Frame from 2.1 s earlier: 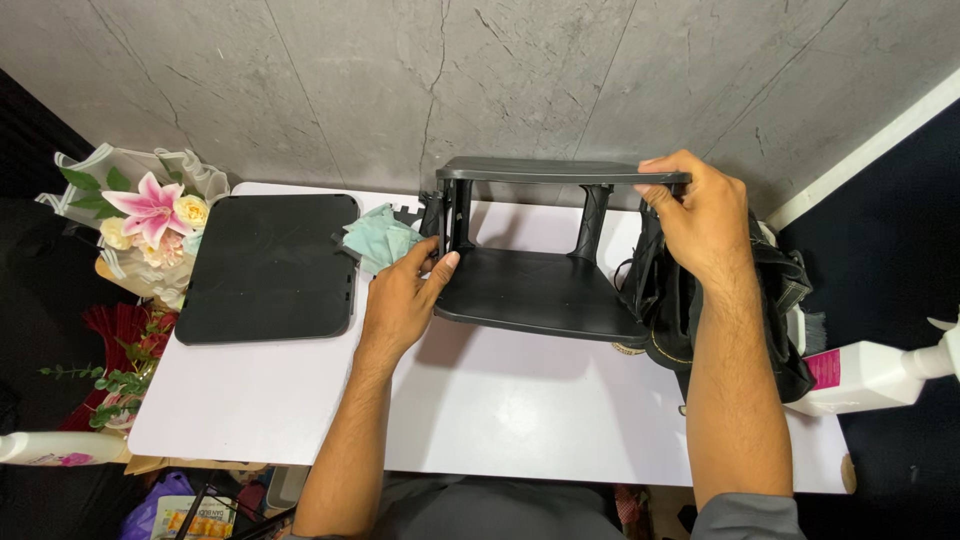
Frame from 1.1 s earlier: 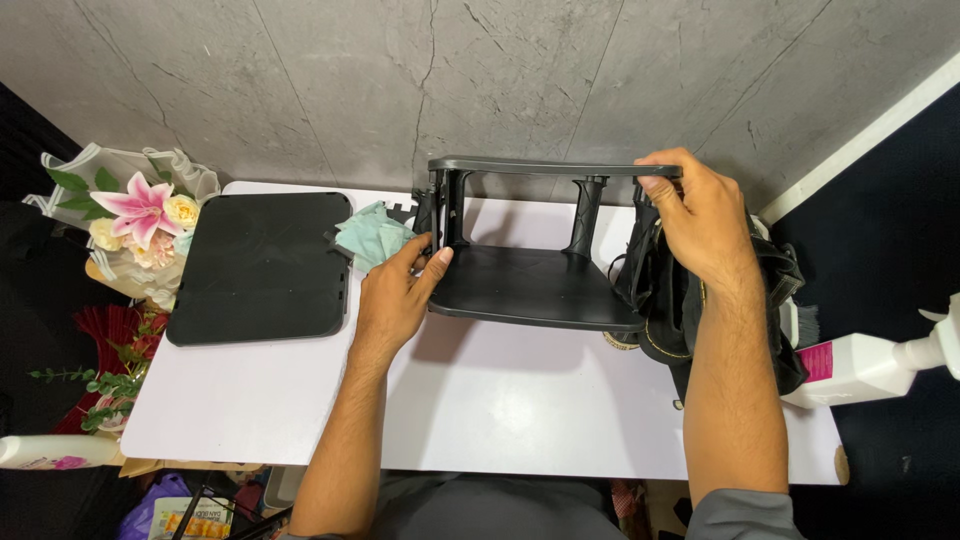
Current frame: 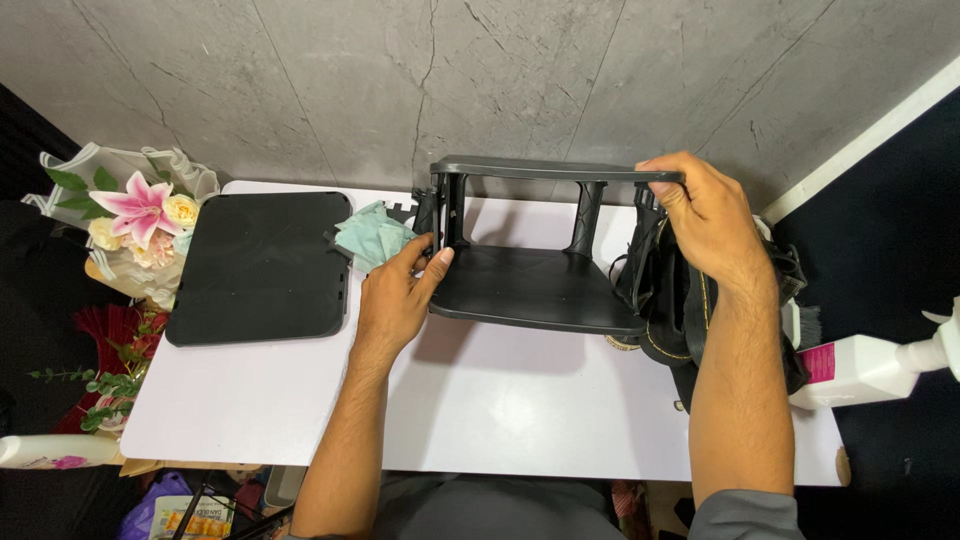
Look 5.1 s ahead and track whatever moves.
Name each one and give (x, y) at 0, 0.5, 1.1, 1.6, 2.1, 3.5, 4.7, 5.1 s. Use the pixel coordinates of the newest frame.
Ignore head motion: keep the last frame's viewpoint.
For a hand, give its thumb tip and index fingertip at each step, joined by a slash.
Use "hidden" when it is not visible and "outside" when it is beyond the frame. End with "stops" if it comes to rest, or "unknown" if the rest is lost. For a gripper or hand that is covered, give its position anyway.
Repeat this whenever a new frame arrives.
black plastic two-tier rack: (543, 237) (543, 238) (545, 234) (542, 236) (524, 240) (519, 260) (516, 253) (512, 248)
left hand: (449, 253)/(428, 240) (457, 253)/(432, 237) (473, 165)/(465, 168) (473, 176)/(463, 178) (428, 245)/(448, 219) (444, 151)/(455, 166) (426, 255)/(430, 231) (419, 254)/(425, 235)
right hand: (650, 176)/(642, 169) (640, 217)/(664, 162) (638, 208)/(650, 200) (633, 205)/(659, 165) (645, 245)/(623, 214) (591, 165)/(577, 176) (602, 252)/(614, 223) (597, 249)/(615, 217)

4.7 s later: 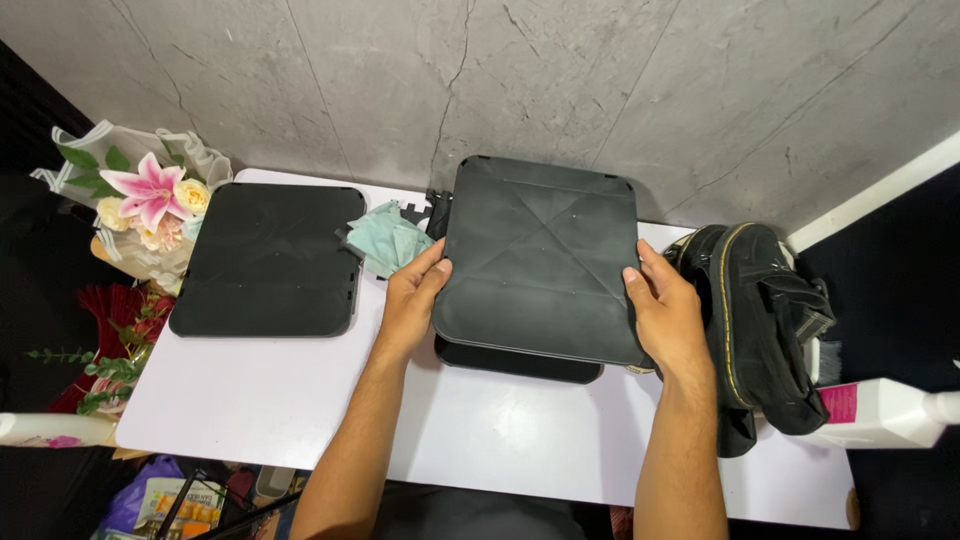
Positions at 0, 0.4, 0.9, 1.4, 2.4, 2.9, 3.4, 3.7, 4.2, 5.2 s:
black plastic two-tier rack: (538, 266) (534, 260) (541, 261) (547, 255) (540, 257) (546, 245) (539, 241) stops
light teal cleaning cloth: (387, 239) (387, 239) (394, 224) (547, 270) (506, 242) (586, 189) (507, 242) (579, 212) (493, 249) (530, 261)
left hand: (447, 261)/(451, 237) (439, 260)/(445, 239) (394, 238)/(376, 225) (548, 290)/(542, 245) (456, 253)/(448, 190) (455, 242)/(446, 182) (448, 227)/(442, 174) (447, 218)/(443, 173) (443, 213)/(443, 171) (447, 219)/(442, 180)
right hand: (626, 272)/(640, 242) (622, 268)/(642, 236) (598, 278)/(621, 241) (515, 326)/(531, 212) (496, 268)/(487, 223) (570, 209)/(569, 171) (501, 265)/(494, 220) (562, 230)/(561, 192) (492, 276)/(482, 232) (518, 284)/(515, 239)

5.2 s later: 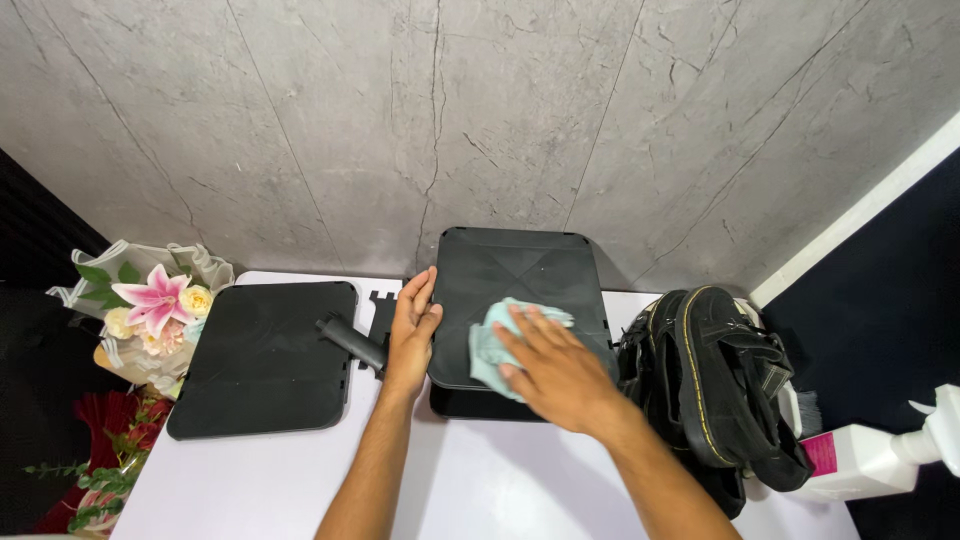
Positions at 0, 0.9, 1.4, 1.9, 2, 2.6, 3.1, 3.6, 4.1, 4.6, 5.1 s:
light teal cleaning cloth: (511, 343) (535, 341) (474, 315) (550, 274) (532, 262) (535, 328) (476, 319) (554, 287) (486, 311) (563, 286) (473, 321)
right hand: (503, 366)/(498, 323) (527, 363)/(520, 320) (470, 338)/(464, 298) (537, 289)/(541, 255) (520, 275)/(521, 242) (530, 351)/(524, 309) (473, 343)/(468, 303) (541, 303)/(540, 269) (482, 335)/(475, 295) (550, 302)/(549, 269) (470, 344)/(460, 306)

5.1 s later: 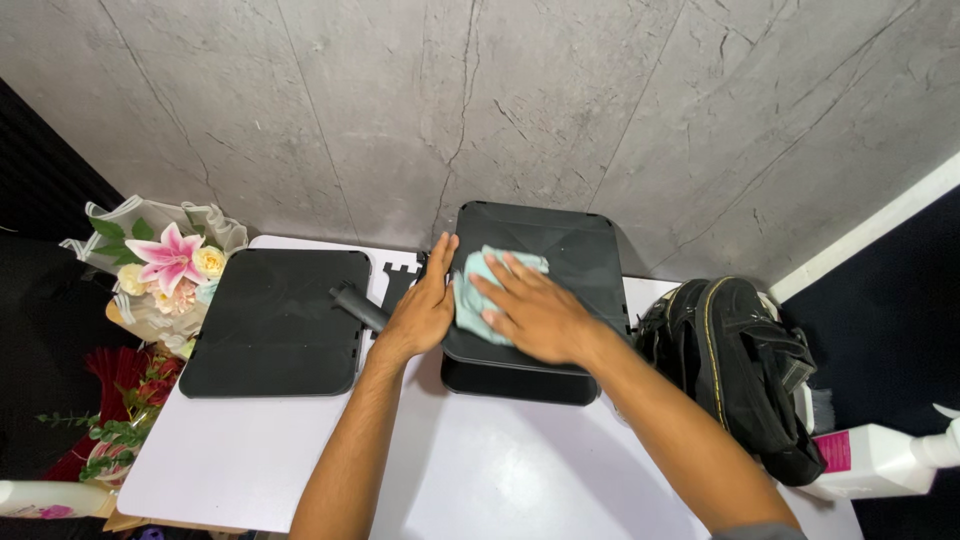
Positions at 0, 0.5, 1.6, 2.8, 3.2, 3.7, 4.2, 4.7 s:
light teal cleaning cloth: (490, 293) (563, 242) (583, 229) (502, 275) (508, 241) (548, 316) (556, 239) (572, 327)
right hand: (486, 316)/(477, 277) (552, 260)/(551, 227) (594, 235)/(582, 215) (528, 287)/(503, 276) (524, 259)/(507, 238) (582, 352)/(545, 311) (581, 259)/(538, 237) (602, 358)/(557, 324)

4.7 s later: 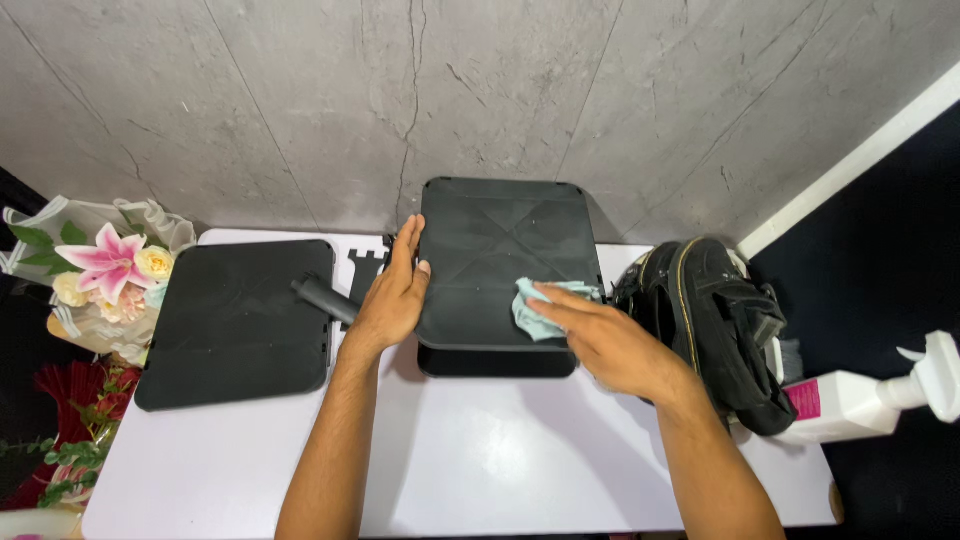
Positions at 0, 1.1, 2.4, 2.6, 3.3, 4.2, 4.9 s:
light teal cleaning cloth: (546, 307) (533, 293) (570, 251) (497, 298) (406, 385) (431, 382) (431, 382)
black plastic rack leg: (329, 300) (329, 300) (329, 300) (329, 300) (341, 313) (306, 241) (407, 139)
left hand: (423, 265)/(410, 221) (427, 266)/(413, 221) (423, 267)/(413, 223) (422, 264)/(413, 221) (305, 326)/(326, 284) (304, 284)/(297, 255) (411, 180)/(414, 157)
right hand: (577, 337)/(531, 305) (562, 321)/(522, 302) (590, 281)/(567, 251) (522, 331)/(492, 298) (436, 397)/(409, 382) (475, 370)/(472, 346) (516, 357)/(522, 336)

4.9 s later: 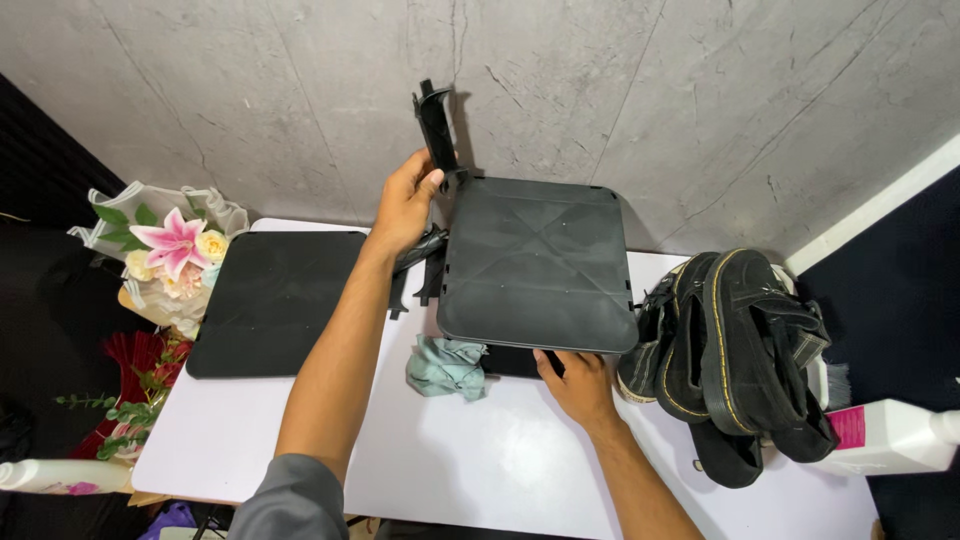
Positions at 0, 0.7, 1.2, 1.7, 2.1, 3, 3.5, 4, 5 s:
black plastic rack leg: (437, 132) (475, 136) (472, 143) (467, 142) stops
black plastic rack leg: (425, 247) (425, 247) (425, 247) (425, 247) (425, 247) (408, 250) (376, 207) (499, 235) (574, 218)
left hand: (441, 173)/(445, 151) (460, 169)/(463, 145) (461, 175)/(456, 155) (457, 181)/(457, 159) (444, 203)/(442, 181) (405, 271)/(398, 253) (345, 192)/(319, 166) (471, 201)/(466, 166) (523, 250)/(494, 210)
right hand: (535, 355)/(543, 335) (531, 374)/(535, 352) (532, 382)/(539, 362) (534, 380)/(541, 358) (532, 382)/(534, 360) (538, 365)/(538, 352) (547, 342)/(548, 327) (543, 275)/(547, 246) (607, 209)/(616, 200)

